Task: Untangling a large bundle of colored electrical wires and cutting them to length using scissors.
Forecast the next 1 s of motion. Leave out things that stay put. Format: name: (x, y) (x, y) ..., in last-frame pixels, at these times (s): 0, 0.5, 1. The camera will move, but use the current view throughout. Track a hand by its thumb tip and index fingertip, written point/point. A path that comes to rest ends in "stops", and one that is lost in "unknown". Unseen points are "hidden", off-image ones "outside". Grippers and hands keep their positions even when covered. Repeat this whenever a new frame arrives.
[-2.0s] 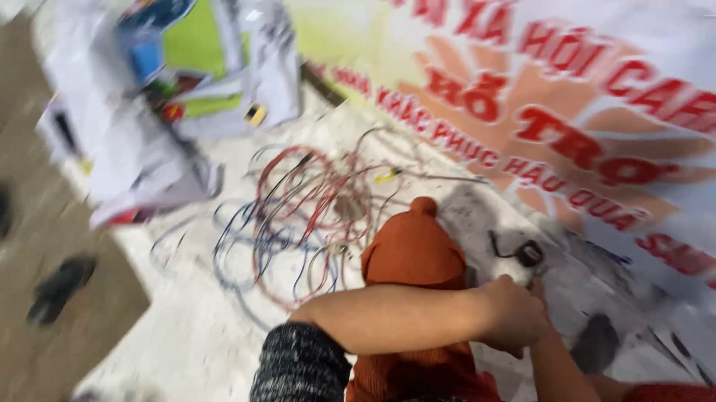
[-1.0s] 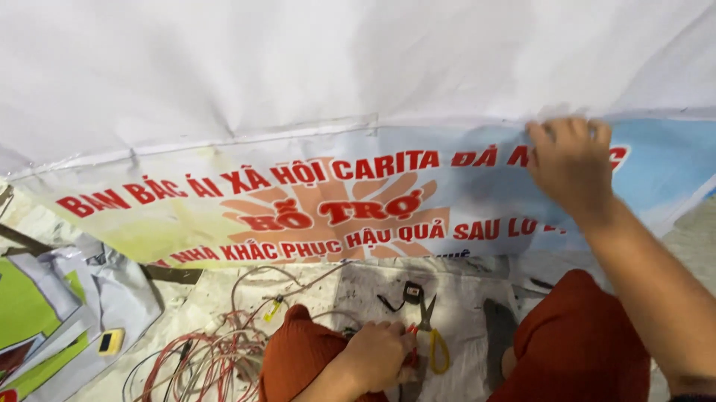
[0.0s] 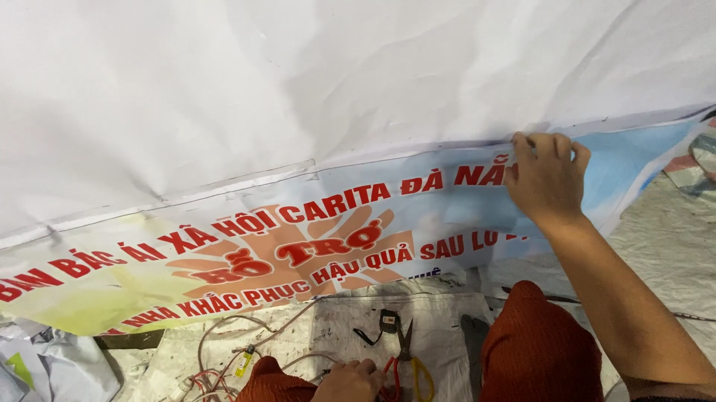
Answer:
right hand: (515, 164)/(519, 137) (527, 160)/(520, 139) (535, 158)/(527, 137)

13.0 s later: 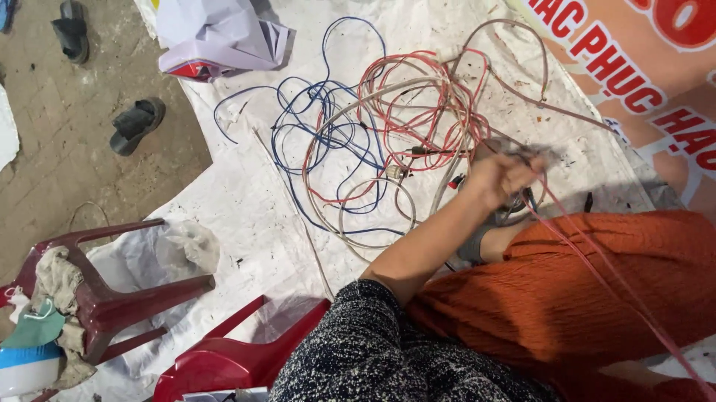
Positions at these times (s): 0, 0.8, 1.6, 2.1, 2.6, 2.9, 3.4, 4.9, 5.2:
scissors with red and yellow handles: hidden hidden hidden hidden hidden outside outside (609, 279) (626, 301)
red wire with black end: (582, 248) (542, 241) (678, 224) outside outside outside outside outside outside
metal pliers: hidden outside outside outside hidden hidden outside (560, 282) (560, 282)
left hand: (516, 158)/(529, 157) (606, 131)/(650, 89) (645, 157)/(698, 131) (672, 226)/outside (678, 286)/(713, 276) outside outside (701, 224)/outside outside

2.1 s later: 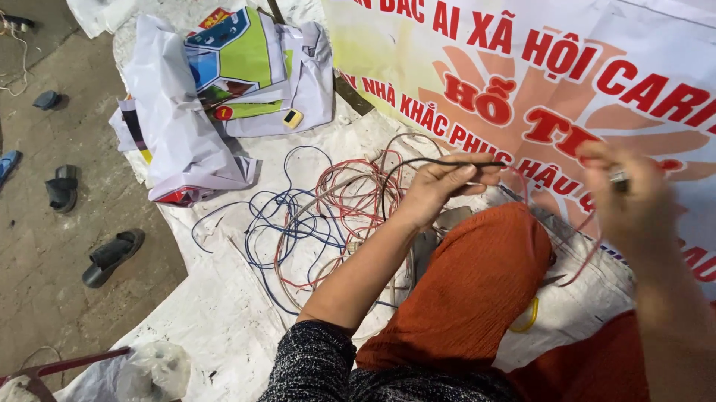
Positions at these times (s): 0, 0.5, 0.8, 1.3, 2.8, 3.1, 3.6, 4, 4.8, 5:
scissors with red and yellow handles: hidden hidden (541, 274) (541, 274) (533, 286) (541, 290) (533, 247) (515, 234) (489, 212) (505, 198)
red wire with black end: (524, 184) (573, 179) (585, 183) (605, 202) (540, 162) (544, 161) (565, 176) (547, 173) (505, 141) (518, 139)
metal pliers: (619, 181) (629, 174) (646, 167) (692, 172) (485, 275) (485, 275) (485, 275) (485, 275) hidden hidden
left hand: (472, 170)/(488, 159) (493, 203)/(503, 193) (523, 207)/(529, 169) (549, 146)/(569, 138) (489, 173)/(504, 145) (500, 165)/(512, 145) (511, 178)/(520, 168) (491, 176)/(499, 165) (459, 144)/(467, 134) (468, 149)/(477, 137)
right hand: (601, 171)/(596, 152) (597, 176)/(584, 170) (608, 171)/(598, 165) (650, 174)/(650, 167) (523, 290)/(536, 288) (521, 290)/(542, 296) (534, 280)/(519, 238) (508, 267)/(508, 219) (465, 236)/(506, 202) (478, 220)/(519, 193)

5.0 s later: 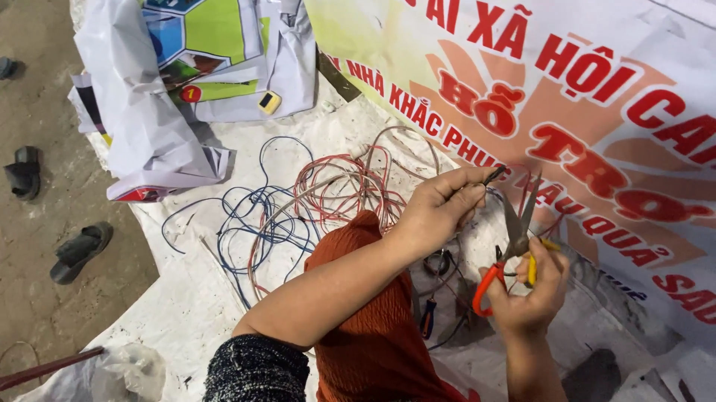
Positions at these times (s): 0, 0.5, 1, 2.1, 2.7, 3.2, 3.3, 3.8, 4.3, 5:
scissors with red and yellow handles: (516, 248) (505, 243) (507, 246) (503, 243) (503, 244) (507, 241) stops
red wire with black end: (539, 184) (546, 222) (527, 215) (519, 214) (521, 214) (518, 211) (521, 212) (535, 208) (519, 202) (536, 205)
left hand: (475, 189)/(488, 173) (488, 208)/(494, 193) (492, 205)/(488, 205) (485, 201)/(491, 182) (485, 204)/(486, 197) (473, 200)/(485, 178) (479, 201)/(491, 179) (488, 209)/(497, 191) (477, 205)/(488, 190) (492, 216)/(503, 203)
right hand: (481, 263)/(532, 239) (488, 260)/(524, 232) (489, 261)/(525, 234) (489, 266)/(520, 236) (488, 267)/(521, 238) (489, 264)/(525, 236) (489, 262)/(525, 237) (498, 262)/(529, 230) stops

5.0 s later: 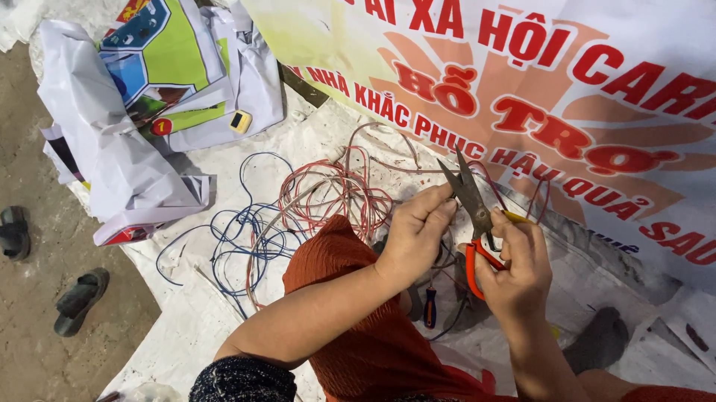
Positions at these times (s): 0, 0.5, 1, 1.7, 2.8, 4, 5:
scissors with red and yellow handles: (482, 223) (480, 223) (475, 227) (494, 232) (477, 227) (480, 229) (483, 229)
red wire with black end: (493, 188) (489, 190) (481, 195) (520, 210) (513, 207) (487, 192) (486, 196)
left hand: (455, 205)/(463, 191) (448, 202)/(456, 188) (446, 203)/(453, 185) (462, 221)/(472, 199) (439, 190)/(452, 175) (449, 201)/(463, 190) (452, 210)/(467, 198)
right hand: (474, 245)/(491, 216) (471, 246)/(491, 215) (464, 246)/(484, 214) (474, 252)/(499, 217) (459, 245)/(487, 204) (467, 245)/(489, 209) (463, 264)/(492, 212)

